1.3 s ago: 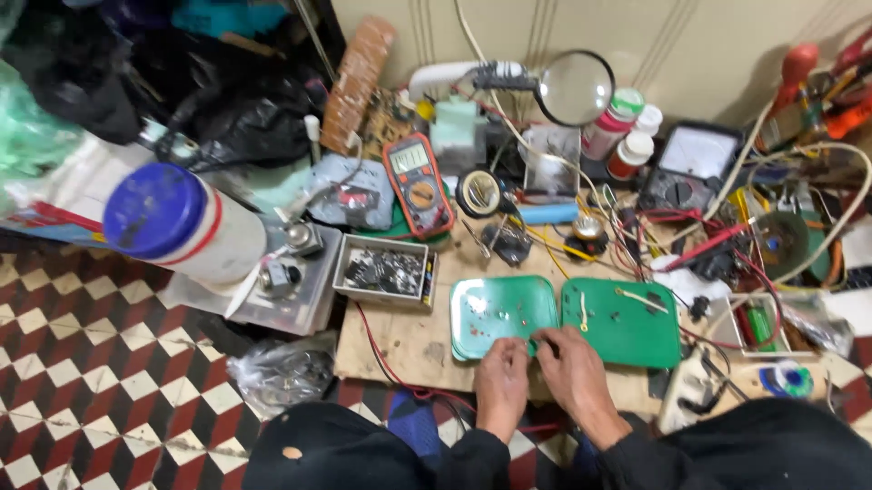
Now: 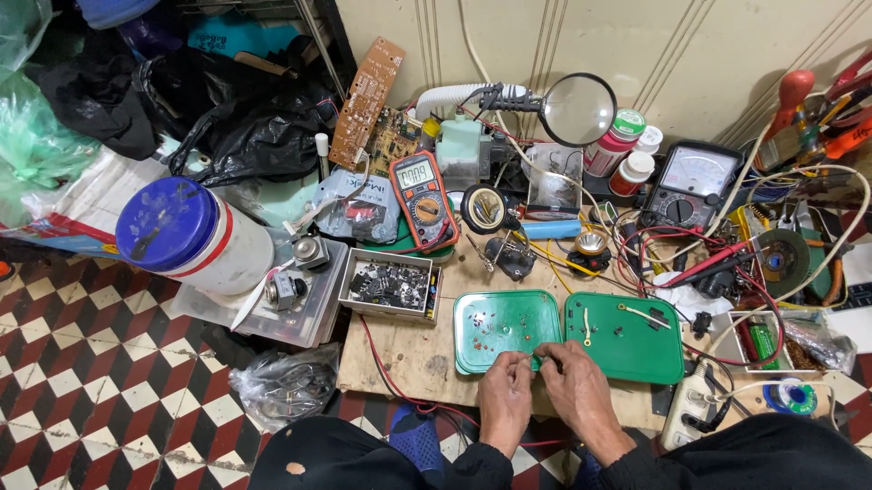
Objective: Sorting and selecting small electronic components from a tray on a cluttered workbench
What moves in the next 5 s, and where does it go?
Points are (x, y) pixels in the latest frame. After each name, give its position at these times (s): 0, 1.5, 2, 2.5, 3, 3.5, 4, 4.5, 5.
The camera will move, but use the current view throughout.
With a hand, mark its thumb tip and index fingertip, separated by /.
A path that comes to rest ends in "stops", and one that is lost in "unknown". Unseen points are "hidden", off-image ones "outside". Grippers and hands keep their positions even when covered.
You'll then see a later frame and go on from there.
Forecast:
tiny electronic component: hidden hidden hidden hidden hidden (545, 325) (548, 325) (561, 312) (545, 279)
red multimeter test lead: (425, 406) (431, 394) (430, 392) (430, 393) (432, 395) (429, 401) (435, 397) (463, 362) (437, 323)
left hand: (525, 365)/(528, 364) (538, 385)/(543, 378) (537, 388)/(542, 382) (533, 385)/(540, 379) (526, 364)/(530, 356) (527, 363)/(531, 355) (529, 352)/(530, 345) (534, 325)/(534, 320) (511, 326)/(511, 324)
right hand: (549, 362)/(540, 356) (552, 317)/(548, 313) (544, 312)/(540, 305) (548, 313)/(542, 308) (559, 329)/(551, 318) (557, 335)/(548, 326) (560, 336)/(551, 326) (570, 325)/(561, 314) (555, 291)/(544, 282)

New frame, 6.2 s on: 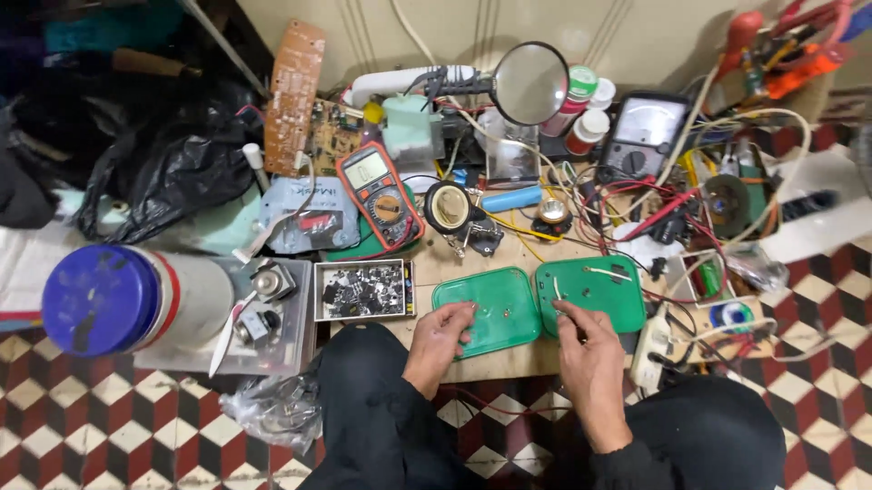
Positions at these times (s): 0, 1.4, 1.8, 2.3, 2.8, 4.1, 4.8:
tiny electronic component: (555, 304) (510, 328) (507, 338) (504, 336) stops
red multimeter test lead: (497, 407) (498, 418) (506, 434) (504, 445) (501, 436) (498, 427) (500, 422)
left hand: (467, 314)/(477, 309) (497, 343)/(504, 327) (498, 349)/(503, 339) (491, 345)/(498, 338) (486, 336)/(494, 332) (487, 338)/(491, 337) (485, 340)/(488, 342)
right hand: (562, 321)/(553, 306) (527, 351)/(515, 331) (524, 365)/(512, 346) (517, 358)/(509, 336) (512, 350)/(501, 336) stops

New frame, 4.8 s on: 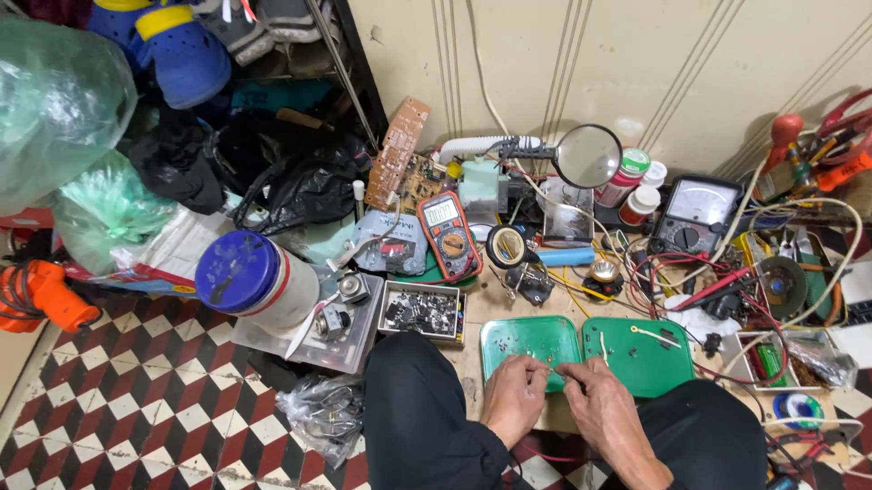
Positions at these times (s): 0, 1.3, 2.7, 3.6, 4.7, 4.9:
left hand: (539, 374)/(542, 378) (537, 378)/(541, 380) (504, 392)/(508, 391) (510, 395)/(515, 392) (516, 387)/(522, 390) (518, 387)/(522, 392)
right hand: (569, 382)/(558, 375) (568, 387)/(557, 380) (574, 341)/(567, 337) (555, 355)/(548, 344) (563, 363)/(554, 350) (566, 363)/(554, 353)

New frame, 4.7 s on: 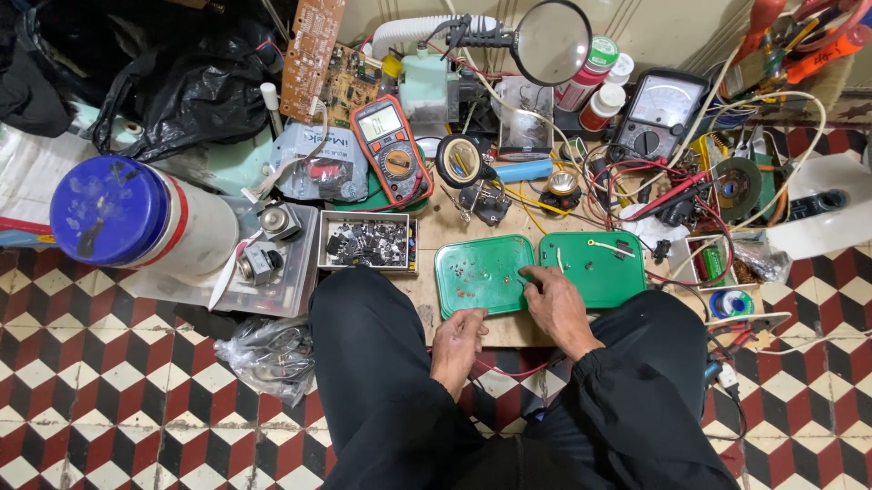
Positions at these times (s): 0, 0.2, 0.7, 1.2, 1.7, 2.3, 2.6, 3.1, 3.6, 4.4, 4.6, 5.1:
tiny electronic component: hidden hidden hidden hidden (522, 271) (519, 276) (511, 277) (505, 277) (501, 279) (503, 280) (502, 281) (496, 279)
left hand: (479, 314)/(485, 315) (482, 314)/(485, 317) (481, 317)/(487, 319) (480, 316)/(486, 317) (480, 317)/(487, 318) (497, 295)/(498, 284) (501, 290)/(503, 279) (496, 289)/(502, 283) (491, 290)/(496, 283) (487, 291)/(495, 288) stops
right hand: (529, 286)/(519, 272) (531, 286)/(519, 276) (535, 286)/(521, 278) (533, 279)/(523, 265) (533, 280)/(522, 273) (530, 288)/(520, 278) (525, 289)/(512, 277) (519, 290)/(507, 278) (514, 289)/(501, 278) (514, 286)/(504, 272) (513, 289)/(503, 272) (509, 291)/(498, 280)

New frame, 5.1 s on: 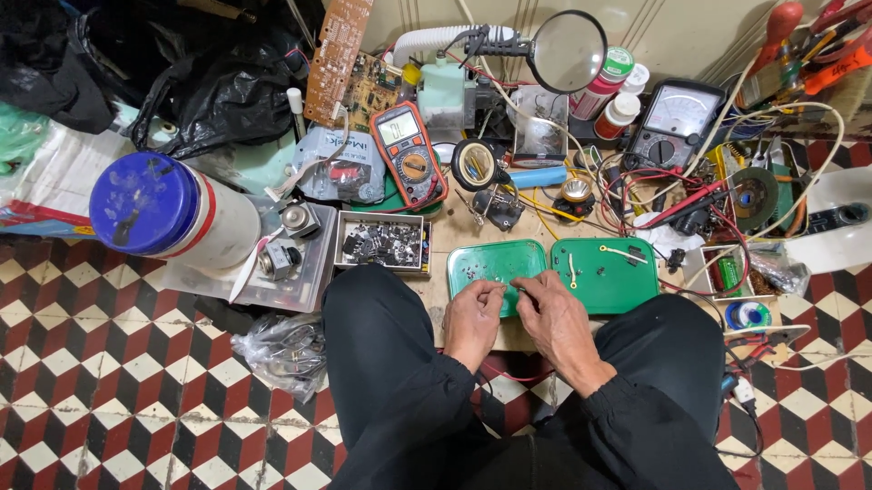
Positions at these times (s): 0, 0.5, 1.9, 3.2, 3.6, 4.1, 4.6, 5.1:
left hand: (497, 294)/(503, 292) (499, 297)/(508, 296) (500, 301)/(507, 297) (500, 304)/(506, 299) (501, 304)/(507, 300) (499, 308)/(502, 300) (490, 324)/(494, 319) (494, 328)/(500, 325)
right hand: (523, 297)/(511, 285) (524, 300)/(513, 289) (530, 302)/(519, 293) (531, 307)/(520, 295) (532, 307)/(521, 296) (547, 276)/(534, 270) (552, 276)/(541, 260) (535, 288)/(529, 276)

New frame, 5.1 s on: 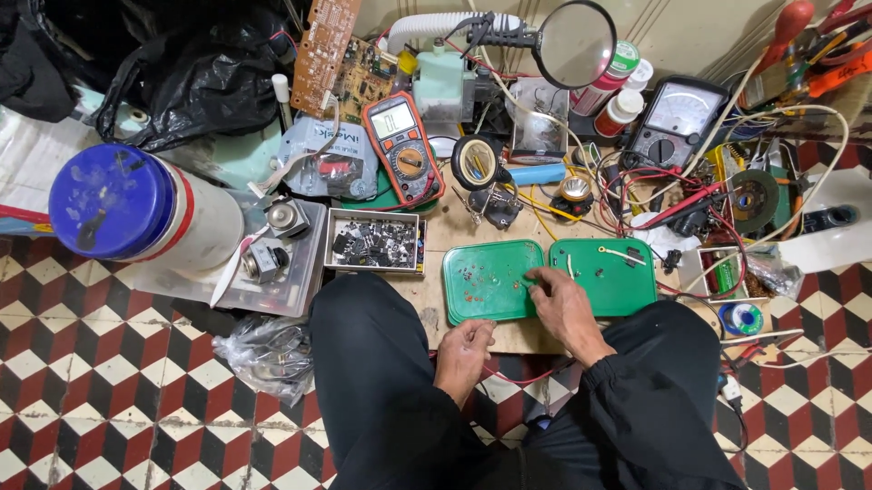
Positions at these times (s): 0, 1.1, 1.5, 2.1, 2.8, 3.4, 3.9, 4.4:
left hand: (489, 331)/(494, 327) (493, 332)/(498, 330) (492, 333)/(497, 331) (493, 330)/(497, 330) (492, 329)/(497, 327) (511, 295)/(507, 278) (510, 297)/(516, 287) (518, 303)/(519, 291)

